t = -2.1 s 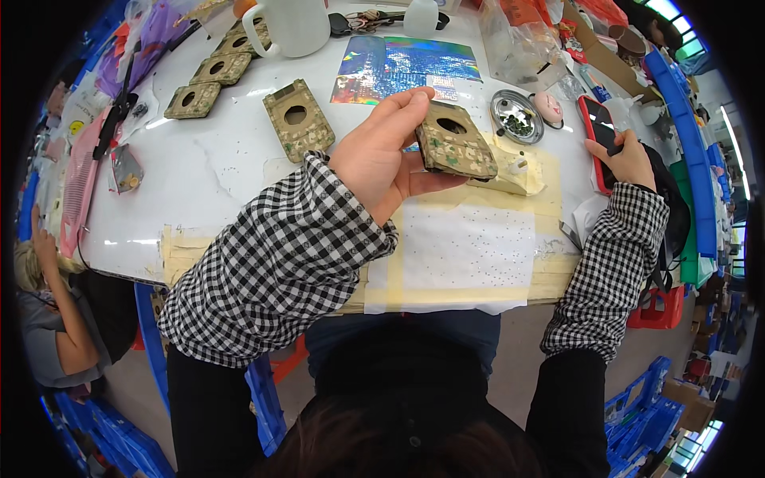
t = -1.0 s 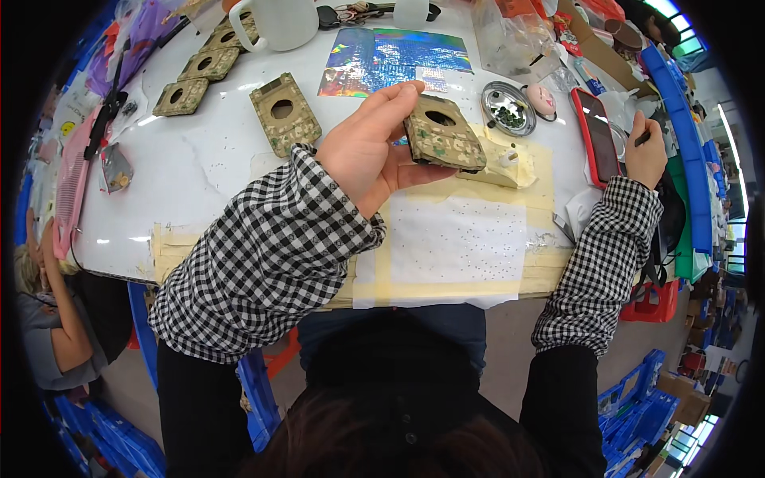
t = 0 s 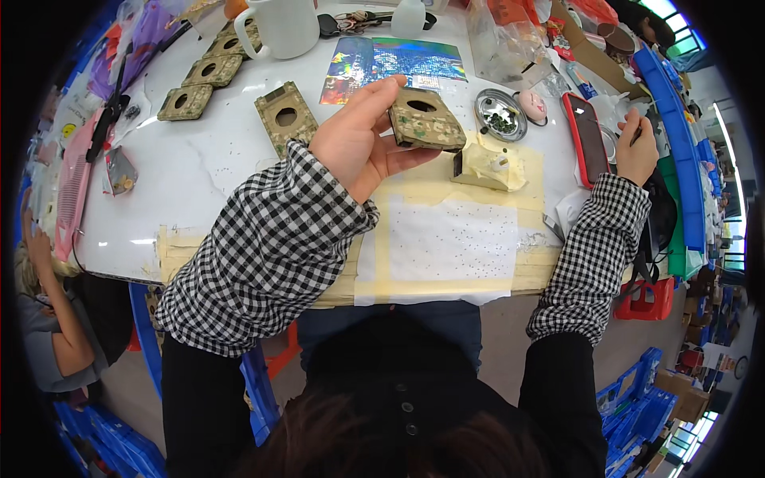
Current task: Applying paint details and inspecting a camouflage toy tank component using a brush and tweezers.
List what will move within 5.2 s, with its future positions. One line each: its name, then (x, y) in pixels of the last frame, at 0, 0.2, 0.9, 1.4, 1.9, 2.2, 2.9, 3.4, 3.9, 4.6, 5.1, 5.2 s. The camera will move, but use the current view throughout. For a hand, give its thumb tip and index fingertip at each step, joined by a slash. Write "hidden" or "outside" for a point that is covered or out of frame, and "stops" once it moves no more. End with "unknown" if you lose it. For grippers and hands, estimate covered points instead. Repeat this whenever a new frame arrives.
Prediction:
camouflage toy tank hull: (427, 121) (422, 118) (415, 128) (416, 125) (424, 132) (427, 135) (438, 143) (441, 146) (444, 146) (436, 135) (422, 126) (418, 124)
black tweezers: (636, 135) (640, 135) (659, 164) (656, 239) (543, 202) (537, 198) (573, 172) (544, 155) (546, 156) (562, 190) (576, 233) (565, 247)
small wooden applicator stick: (503, 153) (503, 153) (503, 153) (503, 153) (503, 153) (506, 161) (513, 119) (491, 126) (492, 128) (533, 149) (514, 165) (514, 165)
left hand: (389, 80)/(408, 84) (383, 81)/(405, 82) (379, 86)/(403, 88) (382, 81)/(412, 84) (392, 88)/(422, 90) (396, 89)/(427, 94) (406, 92)/(434, 99) (405, 94)/(435, 105) (407, 94)/(439, 106) (401, 89)/(429, 94) (389, 86)/(418, 89) (385, 85)/(415, 89)
right hand: (632, 110)/(630, 119) (640, 109)/(635, 113) (667, 130)/(656, 126) (666, 185)/(652, 171) (512, 182)/(523, 152) (510, 171)/(521, 159) (526, 128)/(533, 121) (505, 119)/(503, 121) (506, 122)/(503, 121) (535, 150)/(547, 149) (568, 213)/(580, 176) (548, 226)/(557, 200)

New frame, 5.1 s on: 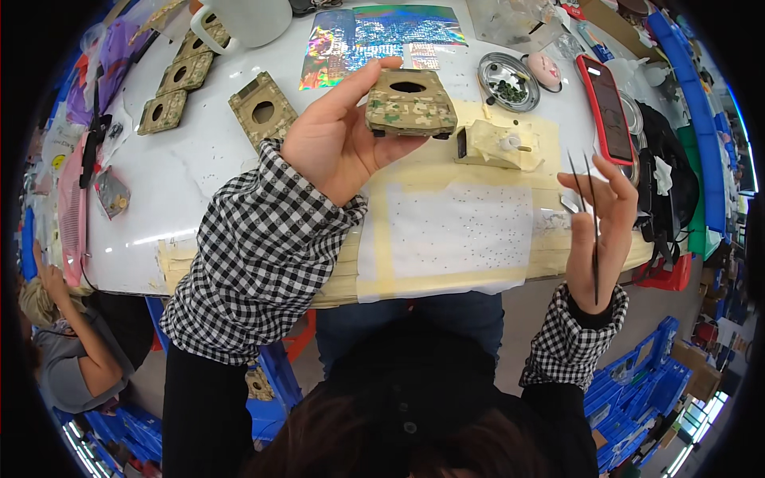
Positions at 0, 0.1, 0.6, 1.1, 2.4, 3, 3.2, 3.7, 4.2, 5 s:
camouflage toy tank hull: (410, 104) (405, 102) (391, 96) (391, 96) (390, 98) (393, 98) (395, 99) (400, 101) (415, 102) (391, 97)
black tweezers: (592, 225) (579, 237) (567, 220) (565, 217) (565, 218) (564, 218) (565, 218) (616, 201) (601, 124) (566, 225)
left hand: (364, 65)/(403, 62) (360, 64)/(399, 63) (352, 63)/(391, 61) stops
right hand: (583, 203)/(598, 157) (561, 212)/(572, 182) (546, 208)/(530, 201) (540, 204)/(526, 199) (543, 205)/(526, 202) (540, 205)/(526, 200) (544, 205)/(526, 200) (614, 188)/(578, 173) (609, 111)/(549, 98) (541, 213)/(528, 205)

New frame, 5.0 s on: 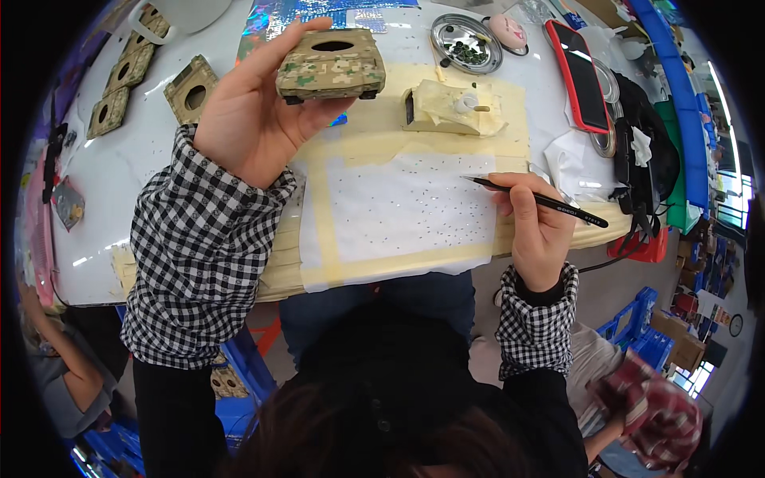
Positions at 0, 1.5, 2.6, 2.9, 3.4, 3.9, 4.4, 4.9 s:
camouflage toy tank hull: (331, 65) (368, 82) stops
black tweezers: (540, 200) (482, 57) (478, 59) (481, 63) stops
left hand: (279, 30)/(332, 23) (327, 68)/(348, 38) (329, 68)/(349, 36) (329, 69)/(349, 37) (334, 70)/(351, 37) stops
right hand: (511, 186)/(495, 178) (457, 32)/(410, 57) (450, 35)/(406, 60) (471, 36)/(414, 67) (466, 38)/(416, 65) (446, 49)/(405, 60) (468, 42)/(413, 54) (455, 55)/(409, 57)

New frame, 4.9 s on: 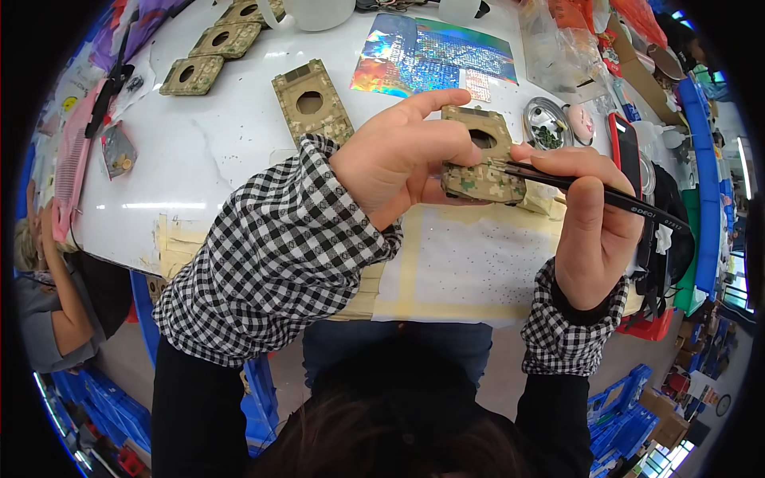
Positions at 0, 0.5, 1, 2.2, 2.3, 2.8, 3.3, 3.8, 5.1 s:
camouflage toy tank hull: (483, 155) (482, 155) (482, 155) (479, 151) (475, 150) (464, 146) (471, 161) (476, 168) (456, 137)
black tweezers: (592, 190) (591, 191) (592, 191) (631, 194) (647, 225) (583, 239) (604, 236) (589, 224) (612, 269)
small wooden applicator stick: (561, 201) (561, 201) (561, 201) (561, 201) (561, 201) (556, 194) (552, 185) (539, 181) (553, 183)
left hand: (475, 146)/(475, 106) (477, 142)/(475, 104) (476, 144)/(475, 104) (469, 138)/(466, 101) (461, 135)/(460, 100) (452, 124)/(458, 95) (462, 146)/(467, 107) (465, 153)/(470, 112) (446, 113)/(450, 85)
right hand: (580, 179)/(540, 160) (565, 180)/(536, 157) (565, 178)/(536, 159) (642, 187)/(604, 148) (645, 197)/(630, 169) (560, 205)/(572, 191) (571, 193)/(578, 176) (563, 182)/(557, 174) (618, 248)/(625, 202)

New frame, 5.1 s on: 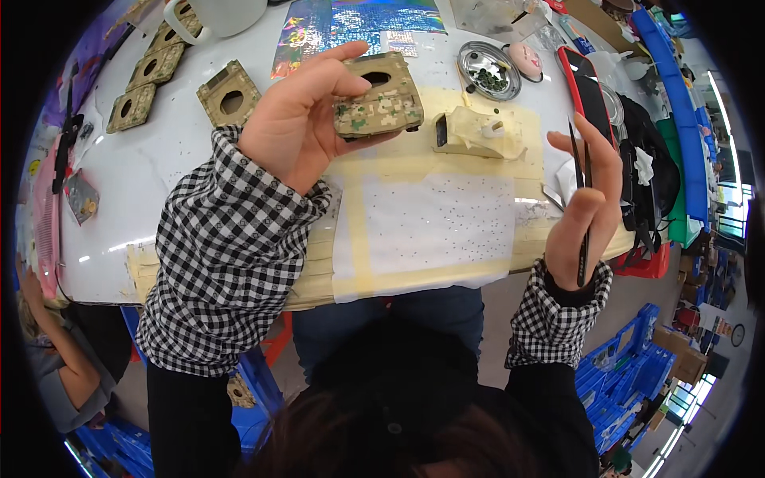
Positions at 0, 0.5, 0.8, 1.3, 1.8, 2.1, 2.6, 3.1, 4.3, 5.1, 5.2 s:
black tweezers: (585, 201) (541, 233) (536, 236) (534, 235) (534, 235) (534, 233) (535, 234) (537, 233) (536, 232) (560, 205) (557, 209)
left hand: (353, 73)/(366, 49) (369, 65)/(375, 43) (359, 74)/(364, 51) unknown
right hand: (583, 174)/(584, 126) (508, 227)/(503, 210) (498, 233)/(491, 225) (494, 232)/(488, 224) (494, 229)/(489, 224) (495, 229)/(488, 224) (496, 231)/(488, 225) (506, 230)/(492, 227) (506, 227)/(492, 224) (538, 194)/(512, 193) (532, 200)/(510, 198)

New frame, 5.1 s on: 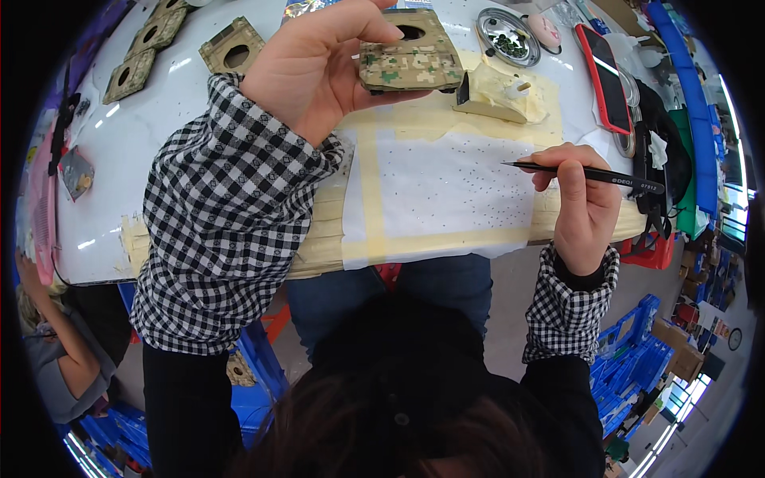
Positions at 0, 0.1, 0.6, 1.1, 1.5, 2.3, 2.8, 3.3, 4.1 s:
camouflage toy tank hull: (410, 51) (410, 51) (408, 51) (408, 52) (407, 52) (405, 64) stops
black tweezers: (586, 173) (582, 177) (556, 213) (547, 221) (546, 220) (627, 130) (573, 31) (565, 41) (542, 12)
left hand: (376, 31)/(373, 17) (380, 32)/(375, 18) (386, 27)/(387, 11) (382, 26)/(391, 9) (382, 26)/(383, 12) (392, 36)/(403, 10) (402, 48)/(404, 25) (403, 43)/(398, 24) (400, 39)/(394, 20)
right hand: (563, 160)/(536, 159) (557, 166)/(533, 164) (515, 209)/(506, 196) (507, 217)/(506, 198) (507, 216)/(505, 197) (601, 120)/(550, 104) (521, 22)/(477, 38) (503, 33)/(470, 42) outside/(488, 13)

